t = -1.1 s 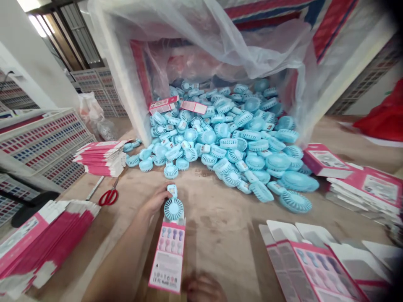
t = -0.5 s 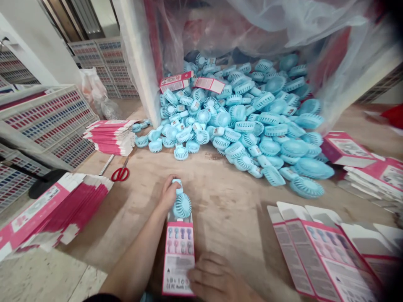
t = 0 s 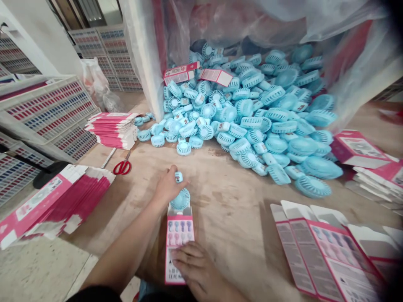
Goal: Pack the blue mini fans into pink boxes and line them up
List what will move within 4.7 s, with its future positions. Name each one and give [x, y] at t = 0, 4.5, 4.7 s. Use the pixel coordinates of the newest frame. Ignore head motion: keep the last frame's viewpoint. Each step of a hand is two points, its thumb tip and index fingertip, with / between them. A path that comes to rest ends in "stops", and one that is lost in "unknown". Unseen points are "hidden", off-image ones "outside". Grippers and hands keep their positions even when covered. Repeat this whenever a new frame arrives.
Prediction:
white plastic crate with liner: [246, 38] outside outside
left hand: [189, 182]/[180, 175] outside outside
right hand: [186, 276]/[171, 266] outside outside

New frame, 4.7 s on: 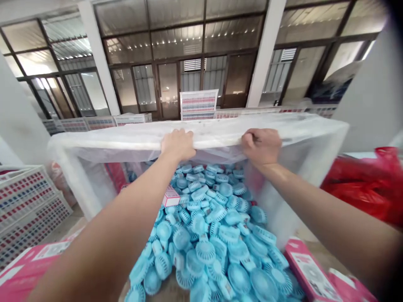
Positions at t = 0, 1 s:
white plastic crate with liner: [198, 159] [158, 179]
left hand: [194, 147]/[191, 139] [181, 260]/[183, 230]
right hand: [245, 138]/[241, 140] [363, 267]/[312, 248]

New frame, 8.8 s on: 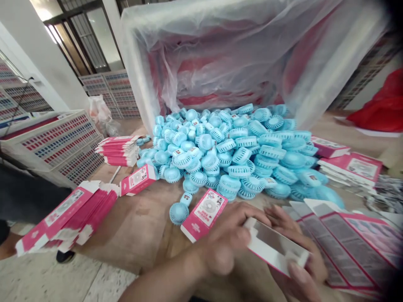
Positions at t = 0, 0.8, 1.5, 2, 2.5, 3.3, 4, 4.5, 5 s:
pink fan box: [277, 250] [253, 231] [250, 228] [243, 221] [236, 238] [226, 231] [226, 227] [224, 227] [304, 250]
blue mini fan: [180, 211] [180, 211] [180, 211] [180, 211] [180, 211] [180, 211] [199, 195] [228, 233] hidden
left hand: [262, 241]/[274, 229] [263, 237]/[267, 214] [247, 227]/[256, 225] [242, 221]/[243, 210] [215, 202]/[219, 207] [205, 230]/[217, 218] [189, 183]/[176, 168] [228, 241]/[221, 202] [295, 247]/[271, 212]
right hand: [282, 260]/[269, 231] [256, 237]/[252, 217] [254, 235]/[253, 215] [254, 226]/[247, 208] [248, 243]/[249, 219] unknown

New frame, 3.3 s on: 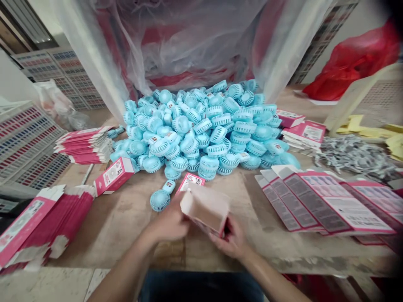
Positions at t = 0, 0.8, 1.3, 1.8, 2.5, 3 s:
pink fan box: [190, 185] [190, 185] [190, 185] [190, 185] [204, 205] [203, 207]
pink fan box: [206, 211] [208, 208] [220, 210] [281, 213] [305, 222] [305, 222]
blue mini fan: [161, 198] [173, 184] [208, 213] hidden hidden hidden
blue mini fan: hidden hidden [173, 171] [173, 171] [173, 171] [176, 162]
left hand: [187, 214]/[198, 200] [162, 172]/[147, 158] [207, 221]/[199, 184] [264, 211]/[245, 184] [188, 184]/[192, 182] [188, 164]/[184, 155]

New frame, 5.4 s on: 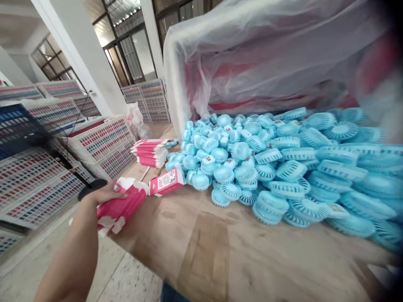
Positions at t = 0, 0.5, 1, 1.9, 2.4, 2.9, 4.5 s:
pink fan box: hidden [222, 227] outside [307, 282] [267, 267] [266, 261] outside
blue mini fan: [220, 197] [220, 197] [220, 197] [220, 197] [220, 197] [224, 185] hidden
right hand: [268, 280]/[264, 253] [297, 291]/[286, 265] unknown

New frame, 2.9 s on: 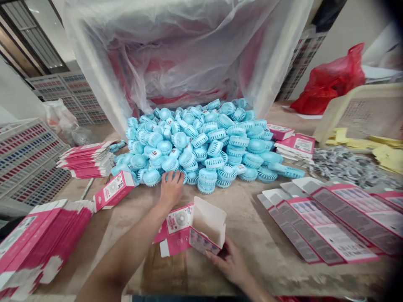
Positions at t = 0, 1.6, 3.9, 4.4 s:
pink fan box: [207, 228] [323, 225] hidden [176, 271]
pink fan box: [175, 229] [175, 229] [143, 268] [163, 257]
left hand: [182, 185]/[185, 174] [306, 205]/[296, 202] outside/[94, 286] [107, 258]/[128, 245]
right hand: [207, 254]/[207, 231] [386, 267]/[363, 240] unknown

